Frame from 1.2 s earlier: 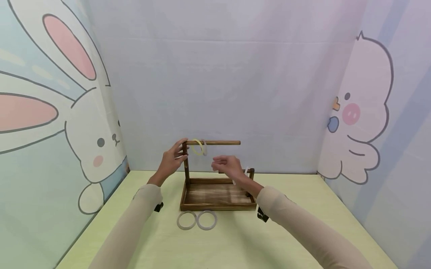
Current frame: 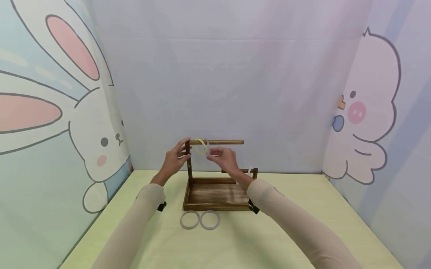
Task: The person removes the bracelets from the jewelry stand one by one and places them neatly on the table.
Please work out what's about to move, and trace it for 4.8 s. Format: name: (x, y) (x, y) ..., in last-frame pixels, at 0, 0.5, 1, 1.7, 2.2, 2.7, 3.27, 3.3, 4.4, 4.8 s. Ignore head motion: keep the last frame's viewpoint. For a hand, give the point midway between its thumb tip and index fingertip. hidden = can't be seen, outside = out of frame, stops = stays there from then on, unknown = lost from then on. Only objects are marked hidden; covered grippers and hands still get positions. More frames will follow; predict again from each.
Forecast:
gray and brown marbled bracelet: (207, 148) (207, 148) (207, 148) (211, 147) (216, 147) (221, 148) (225, 147) (225, 147) (232, 147) (236, 147)
right hand: (208, 156) (207, 154) (211, 153) (216, 151) (221, 151) (227, 150) (231, 150) (231, 150) (240, 149) (243, 149)

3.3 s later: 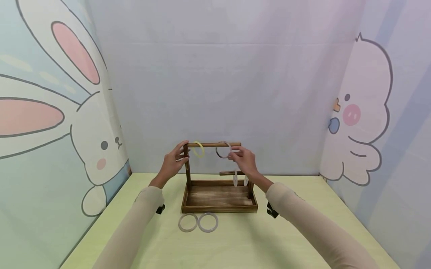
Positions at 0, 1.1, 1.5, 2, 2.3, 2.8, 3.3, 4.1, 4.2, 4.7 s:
gray and brown marbled bracelet: (224, 149) (231, 150) (234, 150) (239, 150) (241, 150) (244, 152) (242, 156) (236, 164) (235, 166) (234, 175)
right hand: (230, 152) (238, 151) (241, 151) (247, 152) (249, 152) (252, 155) (251, 159) (245, 166) (245, 168) (245, 177)

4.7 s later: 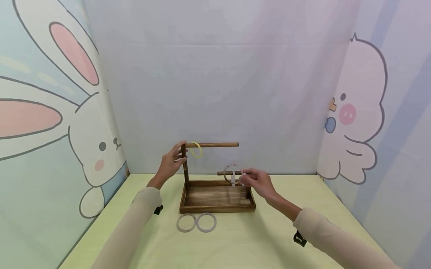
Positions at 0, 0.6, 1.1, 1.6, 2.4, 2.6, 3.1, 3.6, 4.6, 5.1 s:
gray and brown marbled bracelet: (232, 174) (233, 188) (232, 196) (231, 203) (227, 214) (227, 216) (227, 217) (226, 219) stops
right hand: (243, 176) (242, 190) (241, 198) (240, 204) (236, 215) (235, 217) (235, 218) stops

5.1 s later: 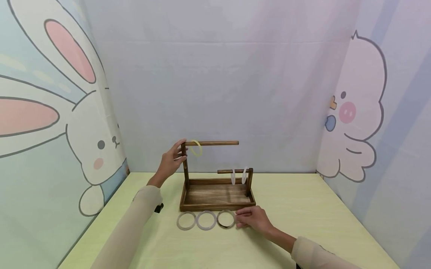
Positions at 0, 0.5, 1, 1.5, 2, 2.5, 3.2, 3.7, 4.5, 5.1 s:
right hand: (236, 220) (237, 219) (237, 219) (237, 216) (233, 204) (222, 192) (215, 183) (215, 179) (210, 174) (207, 169)

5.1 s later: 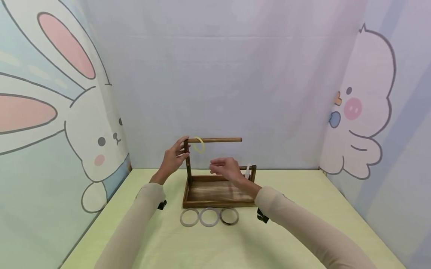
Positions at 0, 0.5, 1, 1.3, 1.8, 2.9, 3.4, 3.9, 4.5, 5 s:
yellow bracelet: (199, 145) (199, 145) (199, 145) (199, 145) (199, 145) (198, 145) (199, 145) (204, 145) (212, 145) (217, 145)
right hand: (210, 166) (210, 160) (207, 156) (206, 154) (204, 152) (202, 149) (203, 149) (209, 150) (216, 150) (221, 151)

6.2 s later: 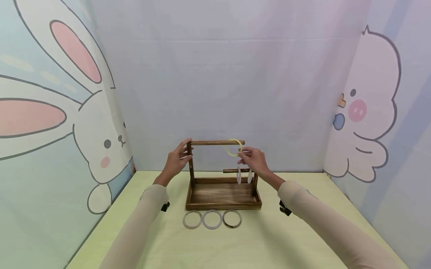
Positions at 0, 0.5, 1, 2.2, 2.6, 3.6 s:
yellow bracelet: (234, 147) (238, 147) (239, 147) (247, 153) (246, 156) (250, 177)
right hand: (239, 153) (244, 153) (245, 152) (255, 158) (254, 160) (260, 179)

